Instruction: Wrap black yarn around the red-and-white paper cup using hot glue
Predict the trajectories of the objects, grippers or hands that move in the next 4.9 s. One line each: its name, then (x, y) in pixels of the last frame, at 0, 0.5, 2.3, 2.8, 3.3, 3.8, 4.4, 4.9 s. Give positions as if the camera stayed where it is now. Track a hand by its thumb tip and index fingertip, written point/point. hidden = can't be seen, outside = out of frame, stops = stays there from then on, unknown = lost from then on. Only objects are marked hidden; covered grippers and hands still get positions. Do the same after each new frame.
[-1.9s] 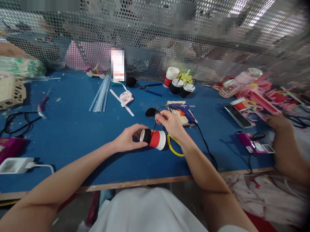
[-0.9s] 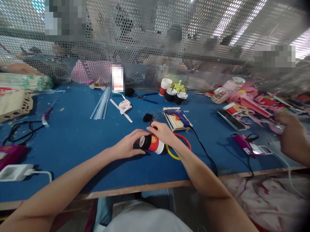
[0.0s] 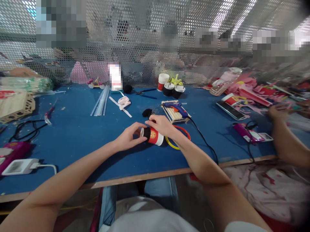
red-and-white paper cup with black yarn band: (152, 136) (152, 136) (151, 133) (146, 130) (144, 128) stops
blue hot glue gun: (178, 108) (178, 108) hidden (175, 110) (170, 123) (167, 127) stops
left hand: (146, 139)/(147, 128) (146, 140)/(148, 130) (145, 140)/(147, 127) (141, 136)/(144, 124) (138, 133)/(140, 121) (138, 133)/(141, 120) (139, 133)/(141, 121) (138, 134)/(142, 122)

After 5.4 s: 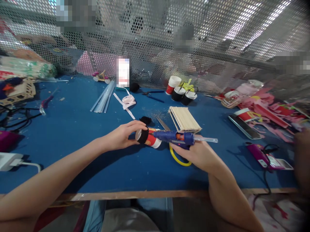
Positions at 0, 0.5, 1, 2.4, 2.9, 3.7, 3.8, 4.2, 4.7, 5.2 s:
red-and-white paper cup with black yarn band: (149, 138) (149, 138) (149, 138) (150, 137) (151, 137) (152, 143) (152, 143) (153, 144) (153, 142) (155, 149)
blue hot glue gun: (178, 137) (178, 135) (178, 137) (179, 140) (182, 134) (184, 116) (192, 121) stops
small ball of black yarn: (146, 120) (146, 120) (146, 120) (146, 120) (146, 120) (146, 120) (146, 120) (150, 112) (148, 115) (149, 115)
left hand: (140, 141)/(148, 130) (140, 141)/(148, 133) (140, 141)/(147, 131) (144, 142)/(146, 128) (143, 144)/(147, 129) (143, 149)/(150, 135) (144, 150)/(149, 135) (144, 152)/(150, 137) (143, 150)/(150, 134) (144, 153)/(154, 140)
right hand: (173, 142)/(170, 142) (174, 142)/(172, 144) (175, 143)/(171, 142) (175, 146)/(172, 146) (175, 139)/(177, 142) (179, 113)/(182, 116) (161, 115)/(161, 121) (148, 102)/(148, 112) (151, 108)/(156, 120) (149, 130)/(148, 130)

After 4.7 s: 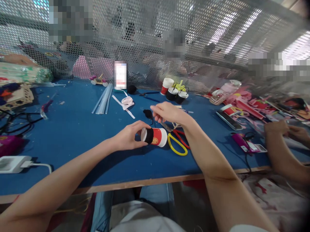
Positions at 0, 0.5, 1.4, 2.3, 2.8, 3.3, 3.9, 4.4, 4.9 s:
red-and-white paper cup with black yarn band: (154, 136) (156, 142) (157, 141) (157, 142) (157, 141) (157, 143) (158, 146) stops
small ball of black yarn: (148, 113) (148, 113) (148, 113) (148, 113) (148, 113) (148, 113) (143, 107) (144, 97) (144, 97)
left hand: (147, 144)/(151, 129) (147, 146)/(155, 134) (148, 147)/(154, 134) (153, 145)/(152, 134) (152, 147)/(154, 135) (150, 150)/(158, 136) (151, 153)/(159, 139) (151, 151)/(159, 137) (150, 150)/(160, 141)
right hand: (151, 106)/(155, 117) (151, 126)/(149, 127) (155, 122)/(158, 126) (154, 125)/(160, 129) (153, 127)/(159, 131) (149, 122)/(152, 126) (146, 75)/(150, 79) (153, 104)/(156, 111) (153, 130)/(154, 135)

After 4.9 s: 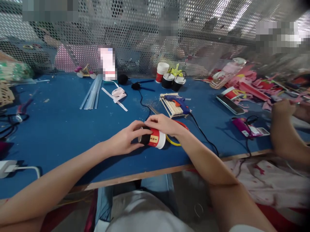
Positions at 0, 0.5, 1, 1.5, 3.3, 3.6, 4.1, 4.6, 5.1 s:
red-and-white paper cup with black yarn band: (153, 137) (153, 138) (153, 137) (153, 138) (146, 127) (145, 126) (143, 124) stops
blue hot glue gun: (179, 102) (179, 102) (179, 102) (179, 102) (178, 99) (174, 97) (171, 113) (166, 117) (166, 122)
left hand: (142, 143)/(152, 133) (142, 142)/(152, 135) (142, 142)/(153, 135) (142, 142)/(153, 135) (140, 134)/(142, 121) (139, 134)/(141, 121) (137, 131)/(139, 119) (137, 130)/(139, 119) (137, 129)/(138, 116)
right hand: (144, 123)/(146, 128) (144, 125)/(147, 127) (147, 122)/(152, 125) (147, 124)/(150, 126) (181, 105)/(183, 101) (172, 106)/(174, 104) (163, 122)/(170, 127) (162, 123)/(165, 127) (163, 128)/(162, 129)

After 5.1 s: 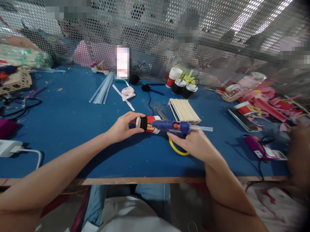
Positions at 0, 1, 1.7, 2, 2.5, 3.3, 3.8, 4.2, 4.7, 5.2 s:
blue hot glue gun: (174, 127) (176, 127) (179, 124) (179, 123) (178, 125) (177, 126) (176, 127) (178, 125) (176, 122) (198, 99)
left hand: (143, 130)/(146, 117) (141, 131)/(146, 120) (141, 132)/(148, 125) (141, 131)/(147, 125) (143, 133)/(147, 121) (144, 131)/(145, 119) (143, 131)/(145, 119) (143, 133)/(146, 120) (144, 136)/(149, 124) (143, 133)/(147, 121)
right hand: (170, 133)/(169, 134) (172, 132)/(170, 133) (172, 131)/(171, 131) (172, 130)/(171, 131) (174, 131)/(172, 132) (174, 132)/(170, 133) (173, 133)/(170, 136) (173, 131)/(172, 132) (171, 129)/(171, 130) (192, 103)/(192, 110)

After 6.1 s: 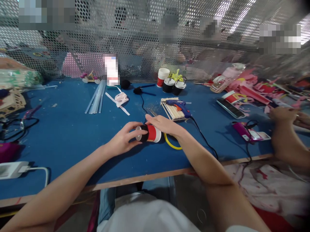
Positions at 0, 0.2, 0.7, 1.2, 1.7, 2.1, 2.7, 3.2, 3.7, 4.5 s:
red-and-white paper cup with black yarn band: (148, 133) (149, 134) (149, 135) (151, 138) (151, 137) (150, 137) (150, 138) (152, 139) (153, 142) (148, 133)
left hand: (141, 141)/(147, 133) (141, 140)/(147, 134) (142, 142)/(145, 127) (144, 145)/(147, 130) (144, 144)/(148, 132) (144, 146)/(146, 128) (145, 144)/(145, 130) (145, 146)/(147, 132) (146, 149)/(152, 134) (139, 139)/(144, 127)
right hand: (145, 118)/(147, 128) (144, 123)/(145, 126) (151, 116)/(155, 117) (149, 116)/(153, 118) (146, 122)/(150, 124) (146, 123)/(150, 126) (147, 124)/(150, 126) (147, 123)/(151, 126) (142, 125)/(146, 127) unknown

